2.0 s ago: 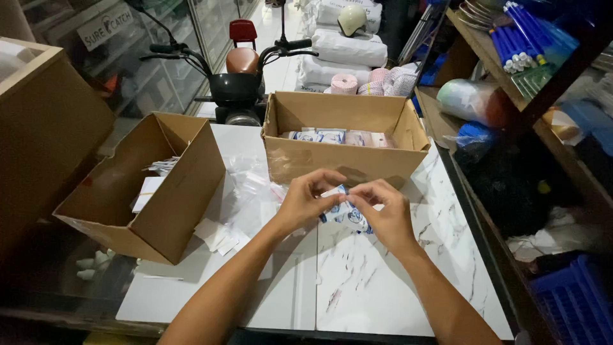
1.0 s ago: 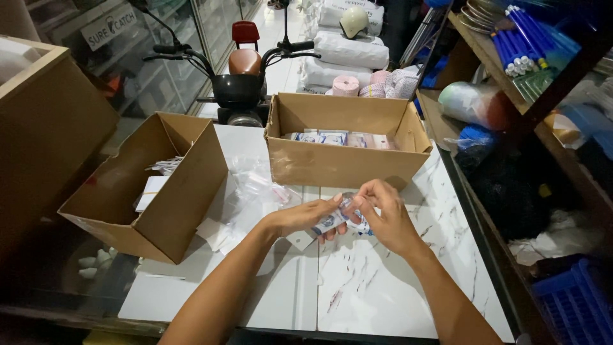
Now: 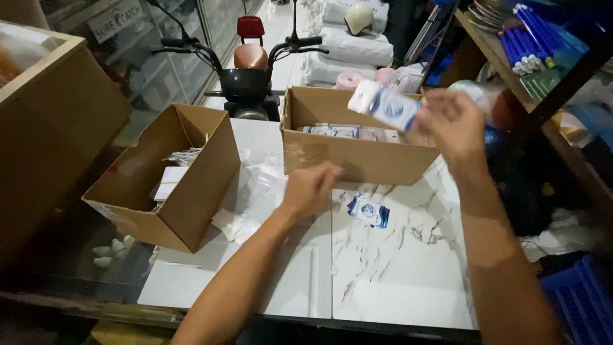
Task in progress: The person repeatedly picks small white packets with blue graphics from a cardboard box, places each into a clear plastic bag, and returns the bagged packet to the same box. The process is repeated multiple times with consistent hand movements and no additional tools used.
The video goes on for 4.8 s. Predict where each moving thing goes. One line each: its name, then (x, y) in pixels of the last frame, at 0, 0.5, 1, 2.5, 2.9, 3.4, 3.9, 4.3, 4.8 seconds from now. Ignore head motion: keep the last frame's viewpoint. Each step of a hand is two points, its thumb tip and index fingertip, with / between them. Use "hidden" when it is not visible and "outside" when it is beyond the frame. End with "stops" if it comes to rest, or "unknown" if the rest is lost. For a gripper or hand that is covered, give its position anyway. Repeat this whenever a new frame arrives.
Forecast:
white and blue packet: (368, 210) (368, 210) (368, 210) (368, 210) (368, 210) (365, 207) (365, 203) (362, 203) (367, 192)
clear plastic bag: hidden hidden (279, 199) (344, 169) (352, 185) (341, 185) (340, 180) stops
left hand: (338, 171)/(337, 176) (414, 321)/(405, 316) (414, 314)/(402, 319) (333, 153)/(330, 141) (362, 188)/(360, 155) (350, 177)/(349, 160) (344, 171)/(341, 157) (345, 170)/(342, 157) (345, 166)/(341, 154)
right hand: (420, 110)/(430, 93) (290, 170)/(289, 167) (288, 221)/(272, 191) (364, 196)/(362, 178) (367, 189)/(368, 178) (368, 219)/(370, 199) (371, 211)/(371, 195) (367, 213)/(366, 194) (369, 197)/(366, 187)

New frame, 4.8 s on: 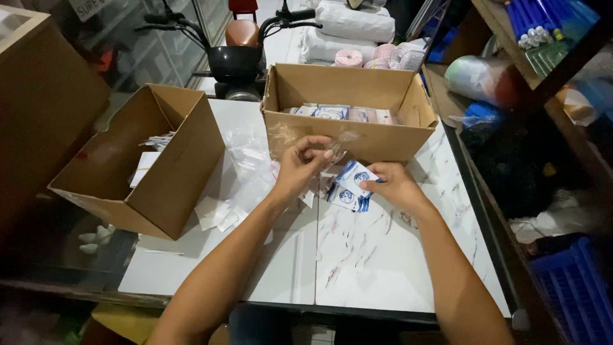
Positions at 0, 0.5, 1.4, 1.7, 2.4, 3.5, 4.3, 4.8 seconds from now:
white and blue packet: (358, 178) (355, 184) (370, 150) (363, 157) (359, 159) (352, 170) (354, 171) (356, 165)
left hand: (334, 152)/(330, 139) (335, 153)/(332, 139) (343, 162)/(336, 137) (342, 164)/(338, 139) (340, 159)/(337, 138) (339, 165)/(340, 142) (344, 167)/(342, 149) (339, 160)/(339, 138)
right hand: (360, 184)/(357, 173) (357, 183)/(357, 178) (378, 148)/(379, 148) (377, 153)/(372, 148) (375, 157)/(370, 149) (366, 168)/(359, 161) (370, 167)/(364, 160) (371, 158)/(368, 152)

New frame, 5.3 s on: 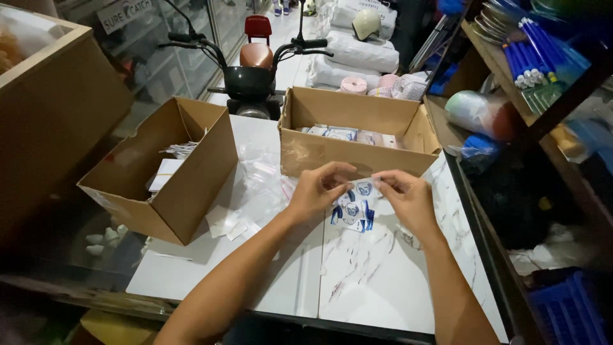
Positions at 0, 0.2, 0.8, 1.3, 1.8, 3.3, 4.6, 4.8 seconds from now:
white and blue packet: (363, 189) (366, 182) (351, 189) (352, 189) (349, 196) (334, 208) hidden hidden
clear plastic bag: (340, 191) (345, 189) (340, 197) (338, 204) (334, 215) (325, 215) hidden hidden
left hand: (350, 188)/(355, 169) (351, 192)/(357, 164) (356, 197)/(362, 169) (360, 208)/(363, 198) (356, 199)/(362, 208) (353, 181)/(358, 212) (402, 317)/(395, 306) (400, 318)/(394, 312)
right hand: (373, 186)/(372, 176) (381, 176)/(383, 172) (364, 182)/(365, 177) (370, 182)/(371, 180) (363, 186)/(365, 185) (361, 187)/(363, 188) (335, 130)/(333, 113) (278, 209)/(272, 207)

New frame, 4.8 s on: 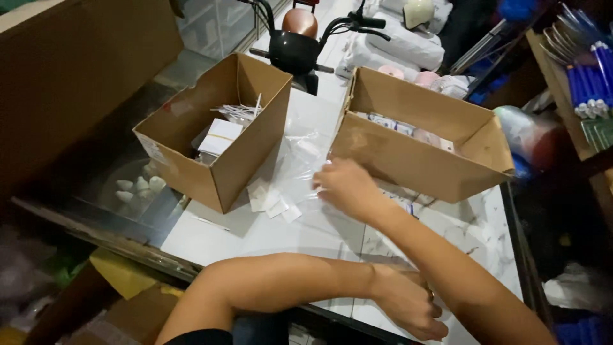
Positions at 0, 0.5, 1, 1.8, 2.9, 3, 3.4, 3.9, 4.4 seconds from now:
white and blue packet: (397, 210) (397, 210) (397, 210) (397, 210) (410, 198) (412, 196) (417, 193) (454, 174) (428, 193)
clear plastic bag: hidden (295, 185) (298, 183) (418, 183) (390, 192) (390, 191) (394, 195) (400, 186) (392, 188)
left hand: (437, 333)/(429, 324) (435, 318)/(428, 314) (432, 323)/(435, 317) (443, 192)/(450, 157) (407, 178)/(419, 163) (406, 182)/(420, 165) (416, 182)/(416, 171) (424, 183)/(428, 154) (411, 191)/(416, 161)
right hand: (322, 193)/(317, 190) (292, 196)/(294, 191) (293, 189)/(299, 189) (422, 194)/(411, 165) (407, 207)/(412, 189) (408, 202)/(412, 194) (418, 192)/(418, 185) (466, 183)/(474, 170) (446, 198)/(446, 180)

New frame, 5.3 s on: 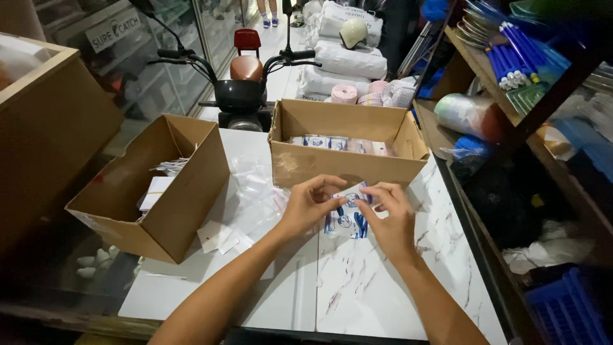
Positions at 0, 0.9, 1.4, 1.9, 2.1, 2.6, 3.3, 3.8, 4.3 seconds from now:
white and blue packet: (352, 197) (341, 211) (337, 218) (332, 225) (334, 226) (335, 221) (333, 226) (382, 159) hidden
clear plastic bag: (332, 206) (324, 230) (320, 229) (318, 234) (320, 234) (322, 228) (325, 230) (373, 157) hidden
left hand: (346, 202)/(347, 182) (349, 207)/(355, 218) (345, 190)/(353, 225) (346, 196)/(353, 230) (349, 200)/(352, 234) (346, 198)/(345, 233) (350, 206)/(361, 221) (330, 185)/(345, 214) (386, 329)/(382, 338)
right hand: (356, 203)/(362, 189) (353, 206)/(355, 200) (355, 206)/(357, 203) (351, 214)/(354, 210) (355, 206)/(358, 203) (360, 203)/(359, 204) (372, 199)/(369, 204) (404, 156)/(413, 141) (304, 141)/(304, 138)

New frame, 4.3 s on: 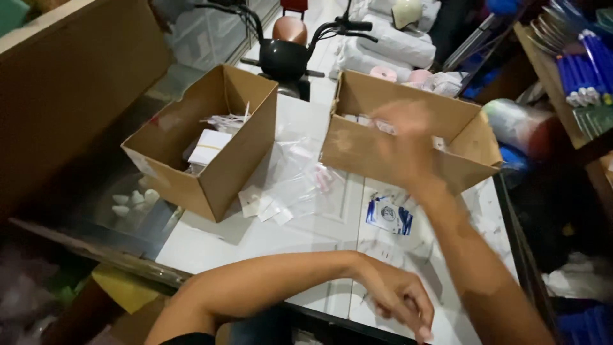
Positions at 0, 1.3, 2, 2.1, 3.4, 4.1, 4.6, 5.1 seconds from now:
white and blue packet: (387, 214) (387, 214) (395, 212) (394, 212) (434, 172) (415, 183) (397, 191) (401, 186)
clear plastic bag: hidden (378, 189) (379, 173) (388, 169) (383, 191) (375, 195) stops
left hand: (427, 337)/(417, 343) (421, 244)/(418, 249) (384, 168)/(384, 146) (384, 166)/(387, 145) (395, 188)/(396, 151) (395, 185)/(395, 152) (397, 189)/(397, 160) (394, 190)/(395, 164)
right hand: (370, 122)/(370, 119) (398, 189)/(386, 178) (397, 228)/(402, 201) (395, 231)/(400, 205) (438, 180)/(441, 175) (426, 189)/(431, 167) (408, 197)/(408, 176) (433, 186)/(425, 169)

